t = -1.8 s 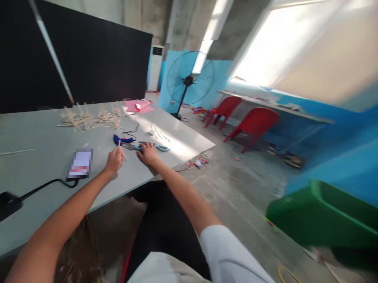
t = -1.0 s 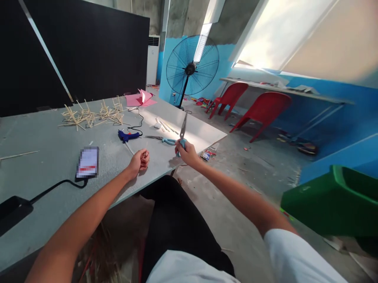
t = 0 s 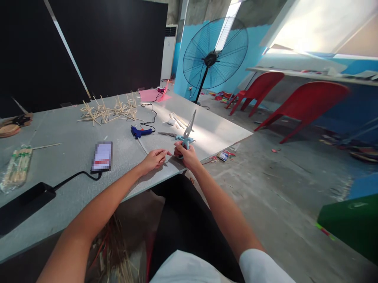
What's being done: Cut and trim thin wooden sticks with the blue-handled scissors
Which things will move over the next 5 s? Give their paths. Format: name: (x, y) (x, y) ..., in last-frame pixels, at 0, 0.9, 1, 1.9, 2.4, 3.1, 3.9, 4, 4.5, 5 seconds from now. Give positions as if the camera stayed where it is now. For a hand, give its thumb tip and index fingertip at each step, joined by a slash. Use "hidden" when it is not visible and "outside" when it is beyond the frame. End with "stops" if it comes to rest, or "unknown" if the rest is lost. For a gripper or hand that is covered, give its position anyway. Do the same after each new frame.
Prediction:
blue-handled scissors: (187, 136) (164, 148) (165, 148) (168, 147) (168, 147) (168, 147) stops
thin wooden stick: (169, 154) (158, 142) (158, 141) (160, 144) stops
left hand: (169, 151)/(171, 156) (159, 144)/(158, 150) (159, 144)/(158, 150) (160, 144)/(160, 150) (161, 144)/(160, 149) (162, 143)/(160, 149) (163, 145)/(162, 148) stops
right hand: (176, 143)/(178, 147) (163, 152)/(167, 154) (162, 153)/(167, 155) (168, 153)/(173, 152) (169, 153)/(173, 151) (169, 152)/(172, 151) (169, 153)/(172, 153) (168, 154)/(172, 153) (170, 152)/(173, 152) (172, 149)/(175, 149)

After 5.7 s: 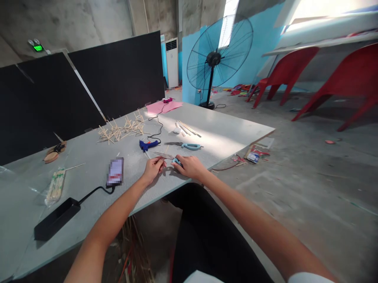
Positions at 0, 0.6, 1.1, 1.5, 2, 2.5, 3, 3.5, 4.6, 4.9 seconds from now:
blue-handled scissors: (172, 158) (173, 155) (175, 153) (181, 147) (183, 145) (175, 152) stops
left hand: (166, 158)/(167, 163) (166, 157)/(168, 159) (165, 157)/(168, 159) (165, 157)/(168, 160) (166, 157)/(168, 160) (165, 156)/(167, 159) (164, 155)/(166, 158) stops
right hand: (173, 164)/(178, 163) (175, 160)/(179, 160) (175, 158)/(180, 159) (180, 152)/(185, 153) (181, 151)/(186, 153) (174, 158)/(180, 157) (173, 161)/(178, 160) (174, 158)/(180, 158) stops

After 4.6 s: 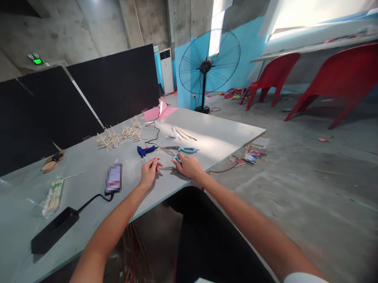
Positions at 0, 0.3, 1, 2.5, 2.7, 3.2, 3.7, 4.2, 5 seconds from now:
blue-handled scissors: (173, 156) (171, 157) (172, 156) (184, 146) (183, 148) (183, 148) (172, 156) (174, 157) (154, 151)
thin wooden stick: (159, 160) (160, 159) (162, 160) (169, 163) (171, 164) (173, 167) (169, 170) (170, 168) (148, 163)
left hand: (158, 159)/(161, 161) (159, 160)/(162, 162) (160, 160)/(164, 162) (168, 163)/(172, 167) (170, 164)/(174, 167) (171, 167)/(176, 169) (172, 172)/(175, 176) (172, 172)/(174, 177) (141, 162)/(149, 165)
right hand: (173, 161)/(179, 160) (172, 162)/(177, 161) (171, 161)/(177, 160) (178, 153)/(177, 153) (178, 155)/(175, 155) (177, 158)/(180, 159) (168, 170)/(171, 170) (169, 166)/(173, 170) (150, 161)/(157, 166)

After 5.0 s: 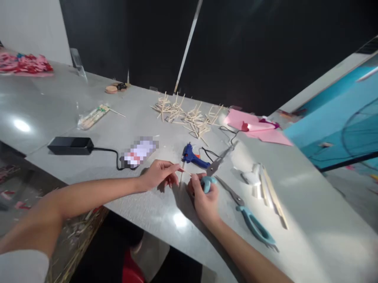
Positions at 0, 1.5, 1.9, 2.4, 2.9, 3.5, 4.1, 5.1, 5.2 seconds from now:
blue-handled scissors: (213, 169) (204, 165) (217, 164) (187, 174) (226, 161) (188, 178) (198, 174) (187, 177) (191, 175)
thin wooden stick: (187, 172) (185, 182) (192, 172) (187, 162) (188, 165) (187, 166) (185, 168) (179, 160) (180, 161)
left hand: (183, 165)/(185, 174) (191, 173)/(187, 192) (190, 181)/(191, 192) (181, 174)/(178, 186) (185, 172)/(185, 185) (182, 174)/(174, 183) (180, 175)/(174, 181) (177, 173)/(171, 189) (180, 177)/(172, 193)
right hand: (194, 175)/(194, 187) (189, 177)/(188, 181) (206, 173)/(201, 176) (188, 183)/(192, 183) (223, 165)/(222, 169) (189, 188)/(192, 188) (200, 183)/(201, 182) (192, 188)/(196, 185) (196, 180)/(201, 179)

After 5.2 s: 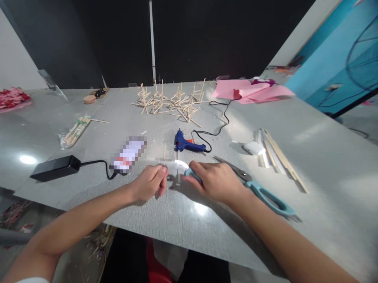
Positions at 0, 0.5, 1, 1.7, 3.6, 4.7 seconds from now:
blue-handled scissors: (182, 167) (184, 159) (169, 177) (157, 171) (191, 163) (226, 232)
thin wooden stick: (165, 156) (167, 160) (175, 169) (203, 154) (237, 161) outside
left hand: (168, 174)/(164, 193) (176, 170)/(170, 179) (174, 172)/(172, 190) (156, 160)/(164, 172) (185, 168)/(182, 165) (221, 220)/(215, 212)
right hand: (187, 171)/(195, 168) (185, 170)/(192, 164) (185, 169)/(178, 159) (203, 151)/(201, 160) (236, 163)/(230, 177) outside/(224, 267)

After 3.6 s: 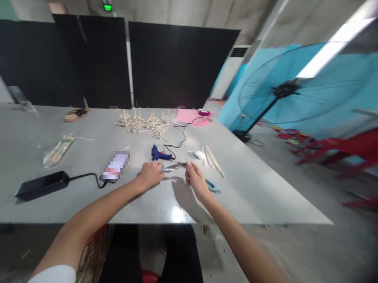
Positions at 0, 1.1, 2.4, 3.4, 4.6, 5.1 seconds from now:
blue-handled scissors: (167, 169) (189, 210) (189, 205) (188, 207) (189, 208) (186, 211)
thin wooden stick: (188, 163) (202, 228) (203, 227) (203, 223) (206, 232) (200, 229)
left hand: (162, 172)/(160, 171) (186, 201)/(183, 199) (182, 199)/(182, 196) (181, 200)/(180, 196) (188, 200)/(183, 198) (189, 200)/(183, 197)
right hand: (187, 163)/(187, 173) (199, 230)/(189, 227) (202, 236)/(193, 236) (201, 228)/(200, 231) (201, 242)/(199, 246) (197, 235)/(195, 236)

